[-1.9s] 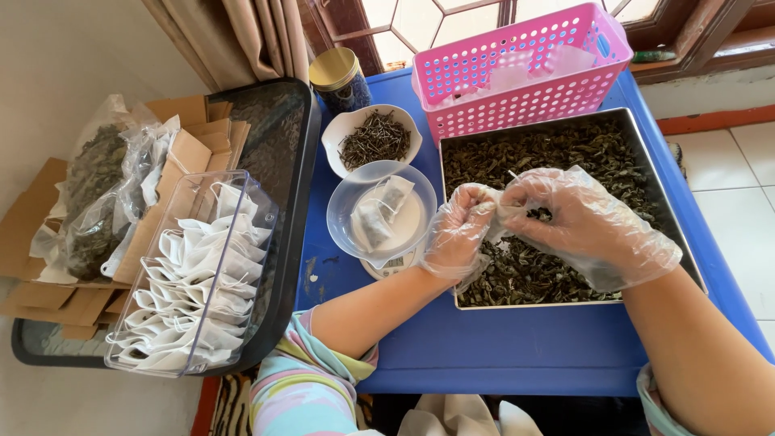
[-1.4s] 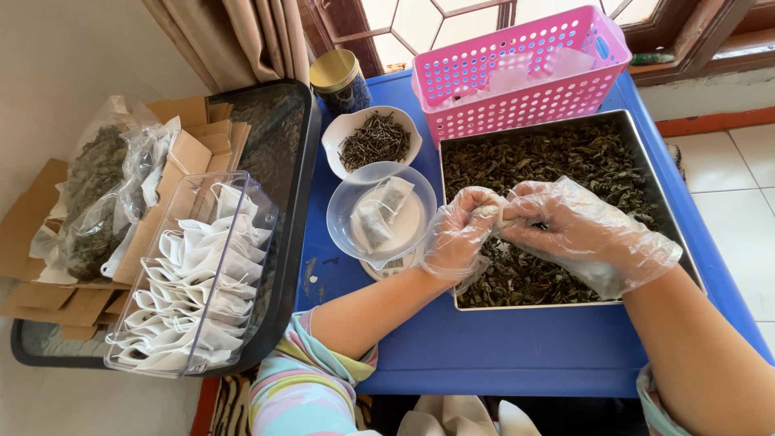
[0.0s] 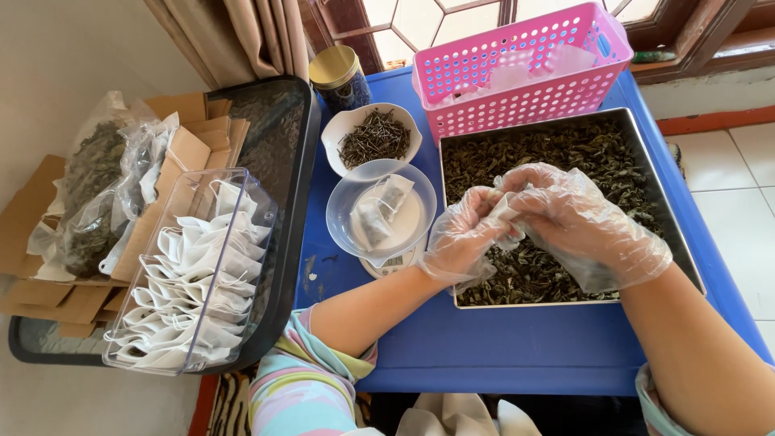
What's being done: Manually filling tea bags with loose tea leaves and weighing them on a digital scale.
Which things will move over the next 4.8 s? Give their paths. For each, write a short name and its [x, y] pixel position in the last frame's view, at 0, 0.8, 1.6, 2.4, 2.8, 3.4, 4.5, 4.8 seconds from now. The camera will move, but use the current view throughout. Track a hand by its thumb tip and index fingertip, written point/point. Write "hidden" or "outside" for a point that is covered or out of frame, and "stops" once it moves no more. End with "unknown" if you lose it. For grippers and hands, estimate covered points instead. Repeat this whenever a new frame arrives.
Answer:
left hand: [513, 215]/[504, 206] [508, 227]/[513, 214] [512, 231]/[517, 218] stops
right hand: [517, 212]/[505, 223] [520, 213]/[514, 193] [537, 178]/[532, 165] [528, 187]/[520, 176] [525, 190]/[521, 179] [516, 205]/[516, 201] [514, 212]/[508, 213] [518, 207]/[509, 208]

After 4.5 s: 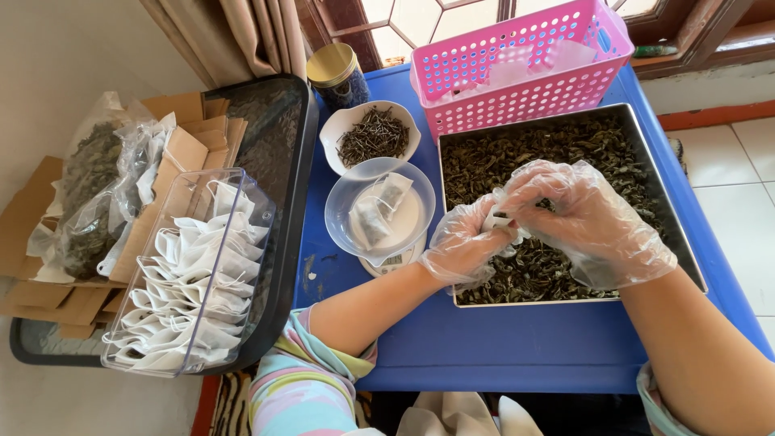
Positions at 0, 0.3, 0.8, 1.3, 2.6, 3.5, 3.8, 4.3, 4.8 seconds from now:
white tea bag: [496, 218] [497, 217] [495, 214] [493, 210] [497, 205] [504, 199] [504, 194] [494, 187] [491, 199]
left hand: [511, 232]/[515, 220] [511, 231]/[516, 215] [511, 221]/[516, 211] [509, 229]/[519, 213] [499, 200]/[506, 191] [513, 222]/[513, 201] [501, 210]/[508, 211] [496, 201]/[495, 193] [500, 209]/[490, 194]
right hand: [513, 209]/[506, 210] [516, 204]/[507, 205] [517, 183]/[506, 190] [525, 185]/[513, 185] [501, 223]/[491, 222] [506, 207]/[499, 224] [517, 192]/[527, 200] [484, 229]/[502, 233] [518, 182]/[516, 182]

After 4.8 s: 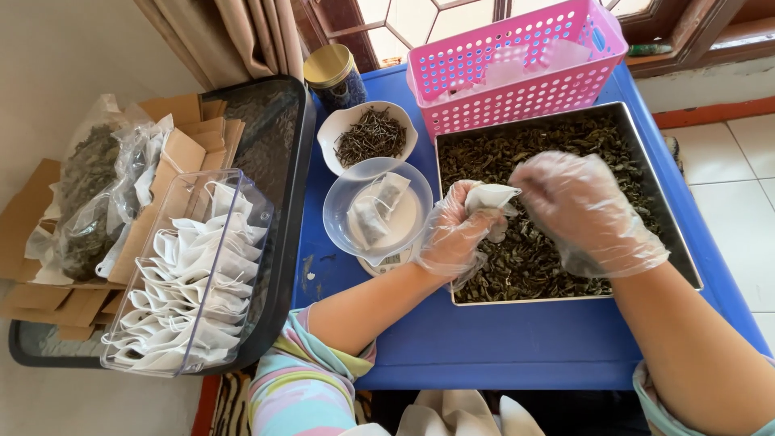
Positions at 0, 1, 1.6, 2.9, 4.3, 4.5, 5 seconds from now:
left hand: [498, 209]/[488, 194] [503, 219]/[499, 199] [498, 222]/[499, 203] [497, 218]/[488, 213] [501, 211]/[500, 209] stops
right hand: [515, 181]/[513, 181] [530, 181]/[527, 173] [530, 182]/[525, 178] [520, 189]/[521, 183] [510, 206]/[499, 198] [513, 188]/[507, 195] [522, 181]/[520, 181]

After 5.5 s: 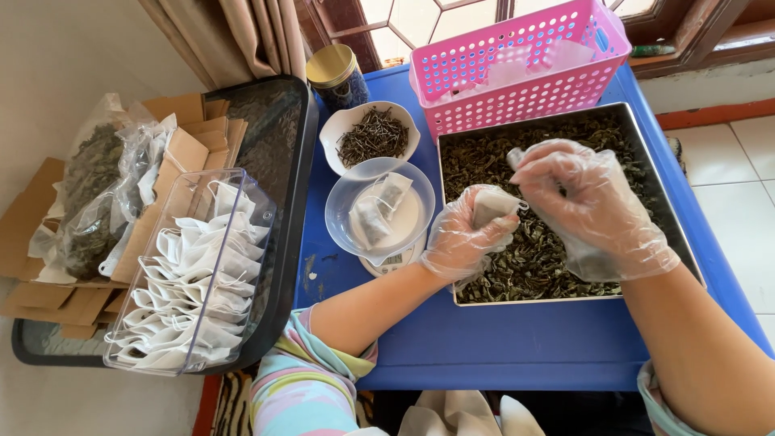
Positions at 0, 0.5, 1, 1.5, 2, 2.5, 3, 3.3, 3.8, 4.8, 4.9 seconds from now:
white tea bag: [493, 207] [489, 208] [506, 187] [515, 179] [420, 203] [404, 205] stops
left hand: [513, 222]/[507, 203] [514, 223]/[501, 215] [512, 214]/[515, 210] [539, 276]/[553, 262] [568, 310]/[588, 290] [553, 310]/[576, 310] [551, 307]/[575, 306] [550, 305]/[572, 306] [550, 308]/[570, 311] [552, 311]/[567, 319] [551, 311]/[566, 318]
right hand: [524, 183]/[515, 184] [506, 209]/[506, 202] [523, 178]/[517, 185] [535, 164]/[539, 175] [432, 189]/[427, 185] [450, 185]/[477, 196] [472, 222]/[491, 220] [472, 221]/[490, 221] [472, 222]/[490, 222] [464, 197]/[456, 188] [446, 191]/[445, 184]

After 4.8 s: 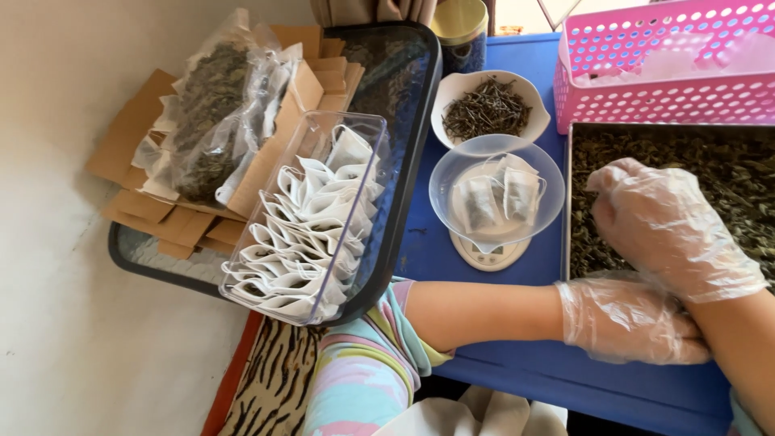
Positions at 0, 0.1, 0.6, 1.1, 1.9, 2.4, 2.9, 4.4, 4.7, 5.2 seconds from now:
white tea bag: [519, 193] [519, 193] [516, 193] [610, 182] [647, 198] [651, 200] [655, 200] [653, 201] [631, 208] [522, 197]
left hand: [675, 344]/[698, 358] [673, 344]/[694, 357] [664, 337]/[712, 352] [682, 347]/[743, 341] [658, 238]/[666, 219] [661, 240]/[668, 222] [657, 237]/[665, 221] [649, 250]/[666, 234] [661, 271]/[665, 277] [678, 349]/[689, 330]
right hand: [606, 197]/[594, 185] [593, 186]/[588, 178] [517, 213]/[527, 167] [634, 172]/[619, 166] [671, 206]/[669, 207] [673, 210]/[675, 212] [675, 208]/[690, 223] [660, 212]/[684, 233] [673, 208]/[669, 209] [569, 184]/[564, 185]

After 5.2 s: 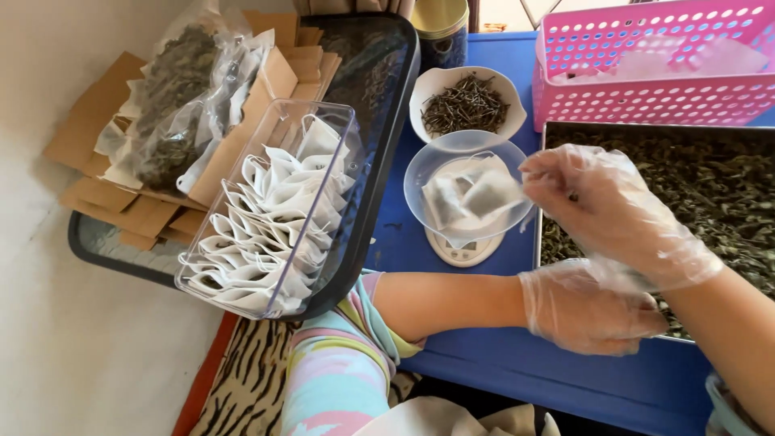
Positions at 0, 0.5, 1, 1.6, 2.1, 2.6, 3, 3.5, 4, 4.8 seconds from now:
white tea bag: [492, 194] [490, 186] [490, 186] [490, 186] [485, 186] [477, 190] [456, 143] [327, 97] [319, 106] [322, 144]
left hand: [636, 345]/[647, 327] [632, 344]/[638, 325] [633, 346]/[634, 326] [631, 349]/[636, 327] [642, 334]/[640, 335] [636, 317]/[638, 315] [548, 347]/[549, 317] [293, 146]/[292, 133] [290, 131]/[309, 137] [254, 159]/[262, 166]
right hand: [534, 181]/[531, 183] [604, 236]/[608, 243] [586, 241]/[604, 255] [581, 191]/[587, 194] [480, 212]/[517, 176] [486, 175]/[495, 194] [469, 126]/[478, 153] [343, 49]/[353, 66] [314, 56]/[344, 97] [335, 115]/[326, 129]

